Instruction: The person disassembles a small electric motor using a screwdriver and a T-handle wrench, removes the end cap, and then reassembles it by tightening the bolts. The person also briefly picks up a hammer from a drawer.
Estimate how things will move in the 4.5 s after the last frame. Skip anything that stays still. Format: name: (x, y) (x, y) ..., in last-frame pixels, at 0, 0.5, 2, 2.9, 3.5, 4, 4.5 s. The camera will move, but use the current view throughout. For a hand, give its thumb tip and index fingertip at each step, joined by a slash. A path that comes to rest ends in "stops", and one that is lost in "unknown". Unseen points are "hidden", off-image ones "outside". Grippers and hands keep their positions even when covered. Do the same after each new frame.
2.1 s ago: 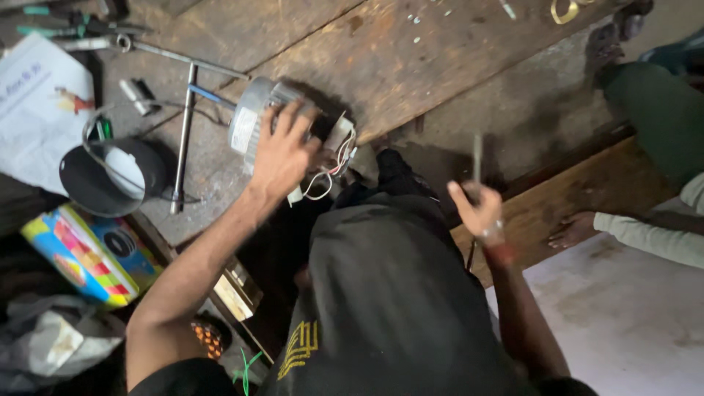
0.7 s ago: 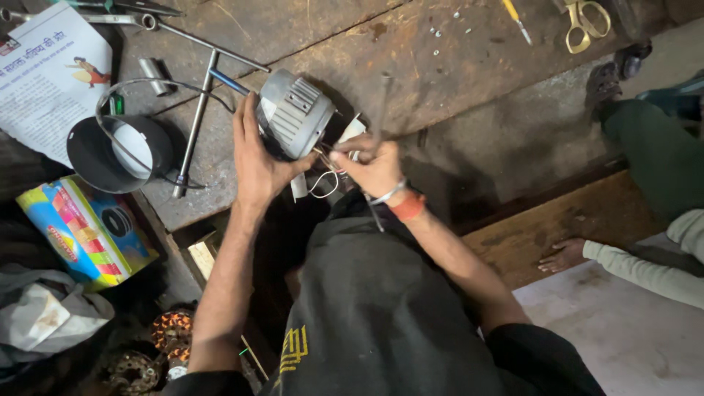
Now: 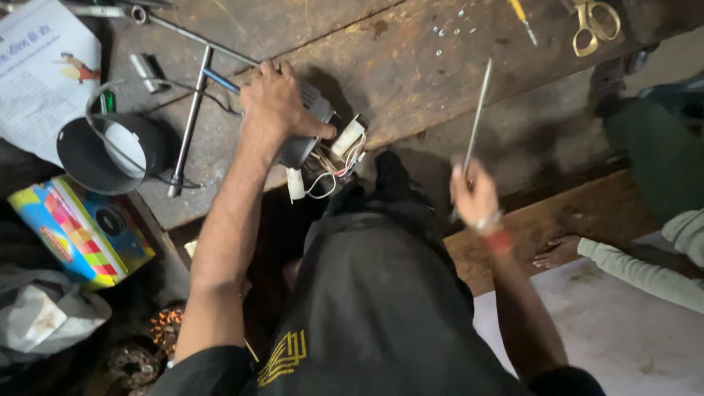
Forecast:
grey electric motor with wires: (297, 121) (281, 125) (294, 134) (271, 130) (292, 130) stops
steel T-handle socket wrench: (474, 137) (412, 187) (389, 167) (408, 168) (396, 165) (394, 178) (387, 177)
left hand: (331, 136)/(282, 72) (331, 139)/(318, 80) (326, 126)/(306, 68) (346, 127)/(333, 103) (307, 100)/(277, 79) (309, 102)/(283, 78) (309, 103)/(282, 83)
right hand: (456, 167)/(453, 160) (438, 218)/(436, 200) (412, 192)/(407, 180) (444, 193)/(430, 168) (420, 193)/(412, 193) (401, 195)/(392, 197) (390, 189)/(384, 191)

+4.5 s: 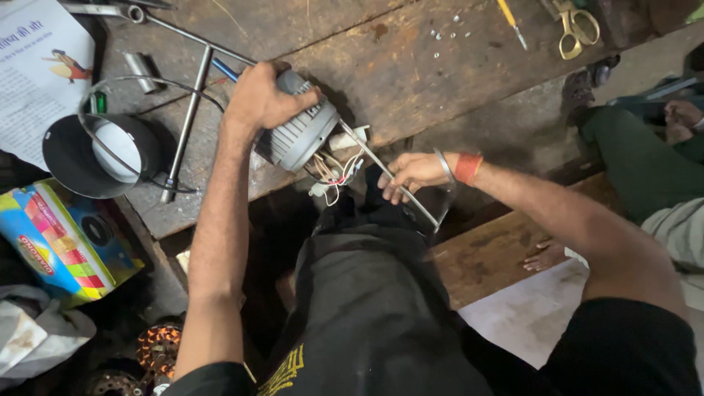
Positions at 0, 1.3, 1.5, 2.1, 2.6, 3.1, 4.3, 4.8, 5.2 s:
steel T-handle socket wrench: (388, 174) (394, 156) (393, 160) (398, 161) (402, 161) (401, 166) (534, 89) (550, 75) (556, 70)
left hand: (315, 95)/(285, 77) (315, 95)/(288, 64) (312, 94)/(286, 63) (313, 92)/(288, 61) (312, 93)/(287, 61) (314, 92)/(292, 62) (312, 167)/(230, 125) (311, 169)/(260, 101) (325, 151)/(283, 89)
right hand: (392, 186)/(385, 189) (383, 164)/(391, 154) (384, 161)/(377, 159) (378, 159)/(377, 161) (378, 162)/(382, 155) (381, 165)/(385, 153) (495, 80)/(521, 87) (514, 65)/(539, 66) (528, 59)/(563, 57)

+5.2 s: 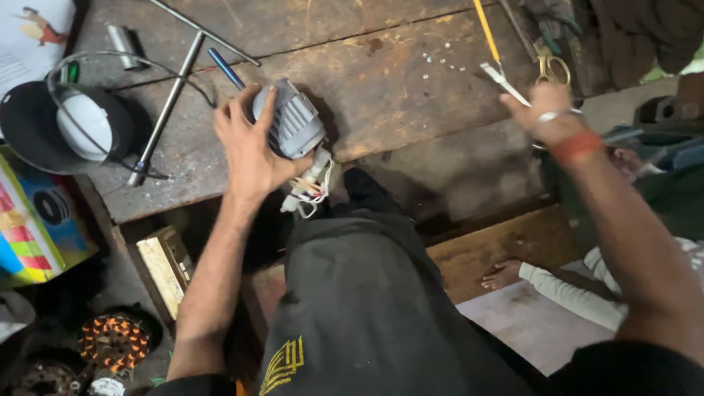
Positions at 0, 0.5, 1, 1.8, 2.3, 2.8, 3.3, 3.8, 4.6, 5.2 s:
steel T-handle socket wrench: (528, 107) (433, 224) (363, 216) (363, 197) (386, 181) (392, 171) (409, 165) (405, 180) (386, 191) (389, 183)
left hand: (308, 155)/(274, 89) (308, 191)/(258, 94) (313, 187)/(255, 92) (318, 185)/(248, 95) (329, 175)/(247, 88) (324, 150)/(256, 87) (330, 174)/(251, 89) (329, 171)/(251, 86) (262, 140)/(249, 120) (264, 139)/(249, 120)
right hand: (506, 93)/(536, 96) (452, 246)/(449, 232) (382, 235)/(378, 221) (385, 217)/(384, 208) (413, 195)/(412, 185) (403, 175)/(471, 167) (534, 209)/(513, 186) (485, 169)/(474, 176) (434, 232)/(408, 219) (403, 204)/(394, 193)

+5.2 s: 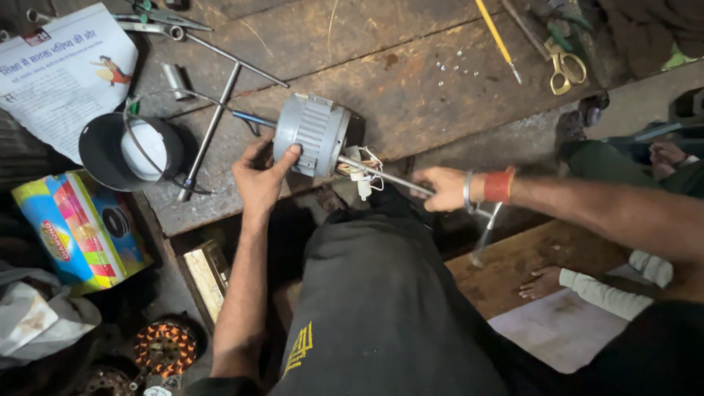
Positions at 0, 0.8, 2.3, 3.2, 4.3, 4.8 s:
steel T-handle socket wrench: (412, 186) (416, 185) (544, 37) outside stops
left hand: (295, 150)/(281, 135) (268, 135)/(275, 139) (270, 132)/(271, 144) (265, 136)/(271, 147) (264, 129)/(263, 153) (268, 129)/(271, 141)
right hand: (428, 206)/(418, 196) (412, 193)/(406, 194) (499, 38)/(534, 36) (502, 25)/(509, 22) (341, 166)/(344, 158) (341, 163)/(345, 157)

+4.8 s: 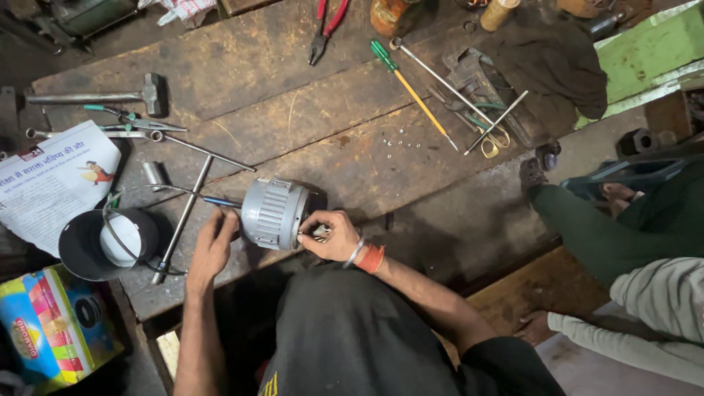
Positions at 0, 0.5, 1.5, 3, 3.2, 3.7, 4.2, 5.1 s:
long thin motor bolt: hidden hidden (236, 220) (415, 128) stops
left hand: (233, 212)/(238, 222) (230, 211)/(237, 228) (214, 204)/(228, 219) (306, 248)/(231, 229) (318, 245)/(233, 244) (312, 242)/(233, 236) (244, 236)/(233, 222) (223, 208)/(212, 210)
right hand: (301, 237)/(304, 231) (299, 236)/(302, 230) (302, 239)/(305, 233) (391, 144)/(395, 137) (327, 203)/(321, 195) (277, 155)/(281, 166) (174, 127)/(187, 134) (250, 242)/(234, 197)

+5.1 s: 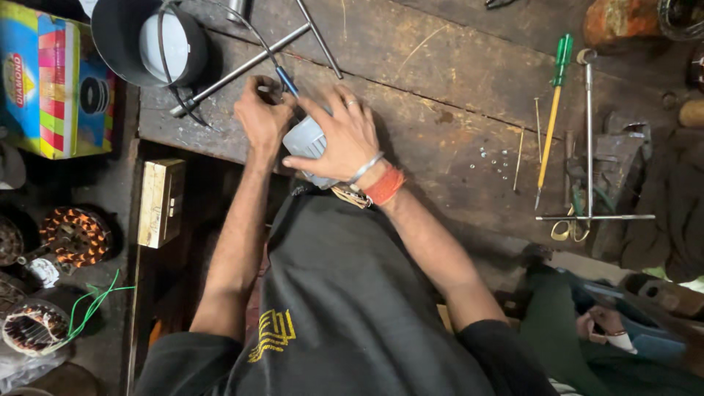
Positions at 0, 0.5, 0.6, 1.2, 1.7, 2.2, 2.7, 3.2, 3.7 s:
grey electric motor with wires: (319, 146) (335, 141) (336, 139) (344, 141) (324, 136) (325, 137) (336, 142) (335, 138) (327, 145)
dark brown cloth rag: (673, 204) (673, 204) (673, 204) (673, 204) outside outside outside outside hidden
left hand: (286, 93)/(274, 86) (150, 5)/(134, 9) (238, 64)/(220, 68) (381, 160)/(353, 111) (351, 179)/(330, 99) (361, 174)/(353, 119) (364, 173)/(361, 121) (360, 168)/(348, 121) outside
right hand: (294, 160)/(309, 103) (310, 142)/(336, 100) (323, 143)/(341, 96) (516, 172)/(522, 163) (691, 208)/outside outside outside (412, 177)/(405, 170) (323, 186)/(340, 128)

